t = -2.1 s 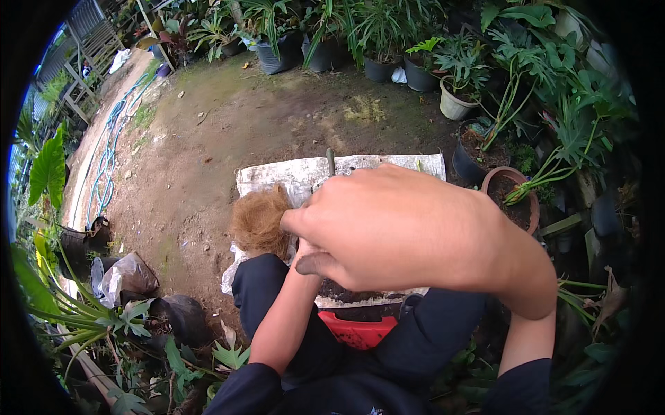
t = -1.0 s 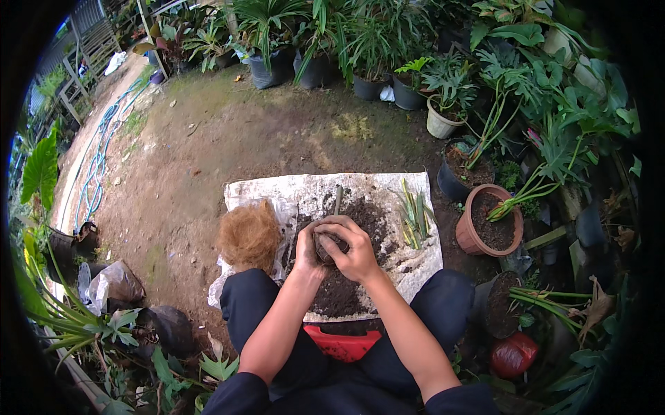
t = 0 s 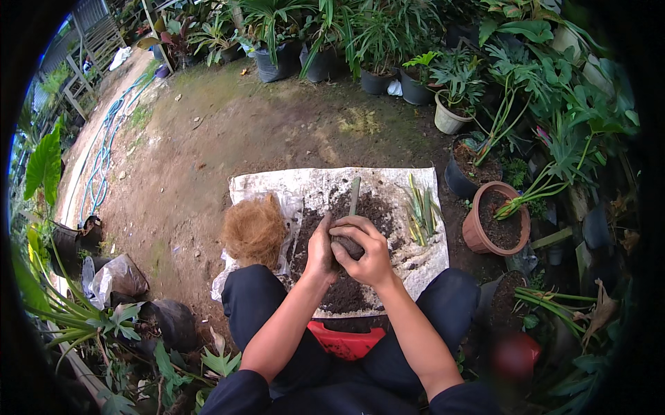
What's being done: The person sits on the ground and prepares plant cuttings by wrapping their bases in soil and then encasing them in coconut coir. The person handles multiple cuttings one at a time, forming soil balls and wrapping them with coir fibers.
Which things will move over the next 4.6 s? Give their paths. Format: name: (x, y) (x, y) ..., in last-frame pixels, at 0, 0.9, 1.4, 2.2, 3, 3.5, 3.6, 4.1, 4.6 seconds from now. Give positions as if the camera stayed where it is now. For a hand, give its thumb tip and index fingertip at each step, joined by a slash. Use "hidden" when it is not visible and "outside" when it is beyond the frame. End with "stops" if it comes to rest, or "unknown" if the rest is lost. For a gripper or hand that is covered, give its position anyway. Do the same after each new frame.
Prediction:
soil ball with plant cutting: (347, 242) (341, 240) (343, 242) (344, 238) (344, 236) (356, 243) (356, 246) (336, 306) (342, 323)
left hand: (326, 214)/(343, 215) (324, 217)/(341, 216) (325, 218)/(342, 218) (327, 220)/(341, 218) (330, 217)/(344, 217) (340, 219)/(355, 220) (341, 221)/(355, 222) (315, 279)/(331, 278) (323, 297)/(339, 296)
right hand: (337, 244)/(336, 231) (339, 239)/(335, 229) (339, 238)/(335, 225) (331, 247)/(330, 232) (353, 231)/(343, 220) (366, 237)/(355, 224) (364, 241)/(355, 227) (324, 305)/(326, 293) (330, 325)/(333, 313)

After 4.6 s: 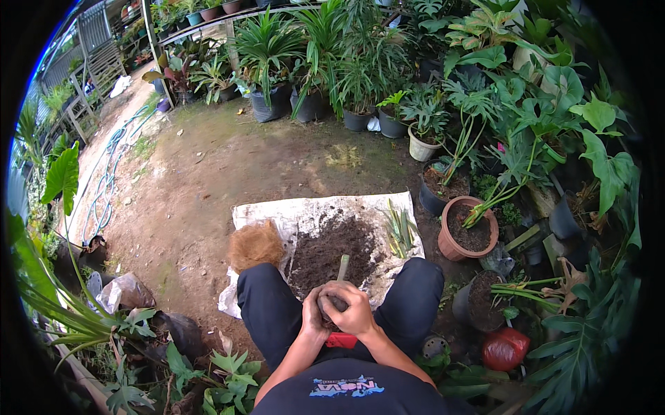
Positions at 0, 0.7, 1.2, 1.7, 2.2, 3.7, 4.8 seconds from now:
soil ball with plant cutting: (332, 304) (322, 252) (319, 246) (324, 244) stops
left hand: (317, 288)/(330, 286) (305, 232)/(317, 232) (307, 234)/(317, 233) (315, 233)/(326, 230) stops
right hand: (323, 300)/(325, 292) (311, 249)/(312, 241) (316, 242)/(315, 238) (321, 245)/(320, 235) (316, 253)/(319, 236) (323, 244)/(320, 233) (319, 250)/(318, 238)

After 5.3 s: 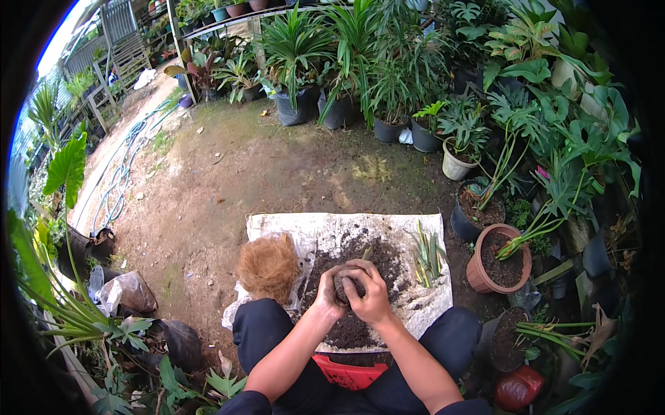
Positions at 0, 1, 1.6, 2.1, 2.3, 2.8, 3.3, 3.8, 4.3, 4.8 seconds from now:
soil ball with plant cutting: (349, 284) (358, 282) (353, 289) (356, 283) (359, 285) (355, 285) (338, 275) (343, 282) stops
left hand: (336, 266)/(347, 266) (344, 262)/(361, 265) (335, 266)/(349, 270) (334, 266)/(347, 261) (345, 263)/(360, 266) (344, 263)/(356, 265) (321, 253)/(341, 249) (330, 263)/(342, 260) stops
right hand: (343, 282)/(344, 272) (364, 267)/(357, 267) (346, 281)/(347, 277) (280, 316)/(278, 303) (206, 411)/(196, 400) outside (322, 279)/(328, 261) (338, 281)/(340, 270) (336, 286)/(335, 271) (337, 287)/(336, 270)

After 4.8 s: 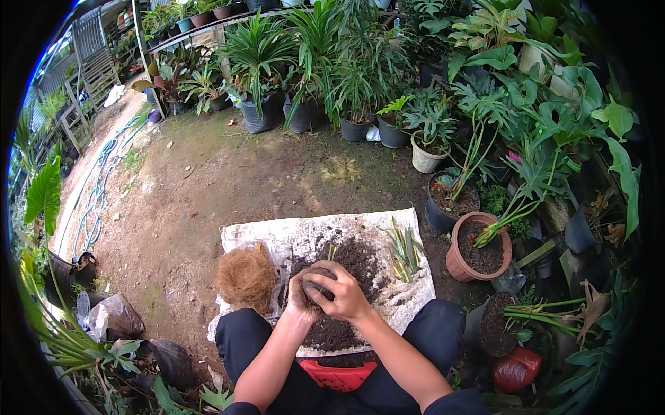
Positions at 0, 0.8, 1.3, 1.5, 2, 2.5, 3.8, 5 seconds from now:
soil ball with plant cutting: (320, 285) (319, 287) (324, 291) (321, 280) (333, 284) (340, 267) (329, 314) (304, 309)
left hand: (305, 270)/(314, 268) (306, 271)/(317, 268) (307, 269)/(318, 267) (307, 264)/(318, 261) (340, 276)/(323, 261) (352, 260)/(341, 251) (335, 327)/(319, 310) (264, 316)/(250, 312)
right hand: (311, 291)/(307, 275) (309, 296)/(307, 275) (314, 284)/(315, 275) (326, 266)/(322, 256) (342, 259)/(328, 260) (354, 249)/(344, 251) (341, 314)/(342, 308) (257, 278)/(254, 272)

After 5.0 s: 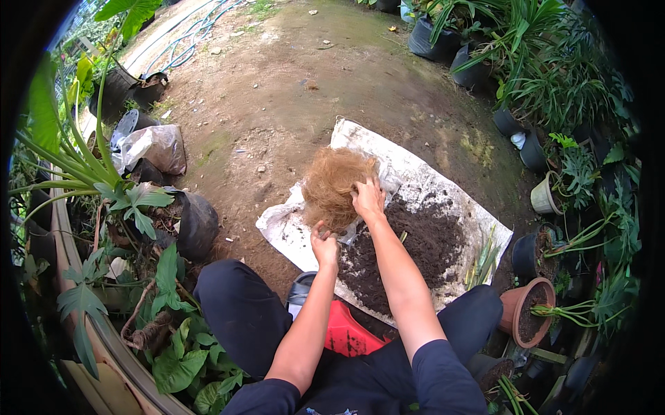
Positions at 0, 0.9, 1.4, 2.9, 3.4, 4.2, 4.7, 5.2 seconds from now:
soil ball with plant cutting: (398, 249) (398, 249) (398, 249) (398, 249) (398, 249) (398, 249) (398, 249) (388, 265)
handful of brown coconut coir: hidden hidden (345, 141) (306, 210) (298, 208) (290, 207) (301, 216) (344, 212)
left hand: (336, 236)/(322, 222) (342, 195)/(329, 189) (330, 198)/(317, 200) (296, 219)/(295, 203) (278, 221)/(275, 204) (284, 220)/(288, 205) (282, 224)/(292, 202) (328, 221)/(341, 205)
right hand: (353, 194)/(354, 186) (348, 179)/(354, 172) (356, 154)/(362, 144) (336, 203)/(336, 198) (314, 244)/(330, 192) (323, 219)/(340, 188) (384, 185)/(370, 187) (393, 246)/(410, 246)

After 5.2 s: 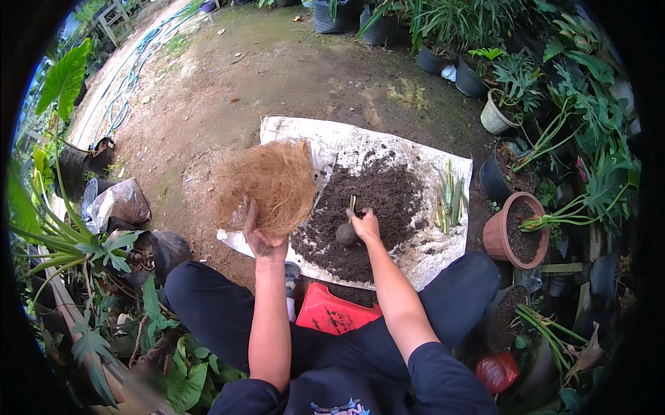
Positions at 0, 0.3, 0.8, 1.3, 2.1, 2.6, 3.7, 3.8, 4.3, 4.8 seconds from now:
soil ball with plant cutting: (348, 233) (345, 232) (353, 219) (374, 200) (255, 214) (252, 215) (281, 206) (282, 204) (251, 219) (246, 222)
handful of brown coconut coir: (264, 193) (280, 192) (281, 190) (293, 187) (238, 211) (248, 208) (274, 197) (274, 195) (250, 225) (246, 226)
left hand: (250, 205)/(260, 188) (267, 202)/(278, 187) (272, 203)/(279, 186) (286, 201)/(286, 188) (225, 219)/(241, 202) (228, 219)/(241, 203) (230, 220)/(245, 213) (258, 236)/(241, 210) (261, 234)/(239, 207) (239, 230)/(236, 212)
right hand: (346, 213)/(366, 208) (333, 237)/(356, 224) (358, 218)/(359, 216) (388, 202)/(375, 193) (252, 238)/(246, 194) (298, 165)/(292, 159) (287, 180)/(260, 189) (290, 176)/(262, 185) (261, 192)/(243, 205) (252, 195)/(246, 192)

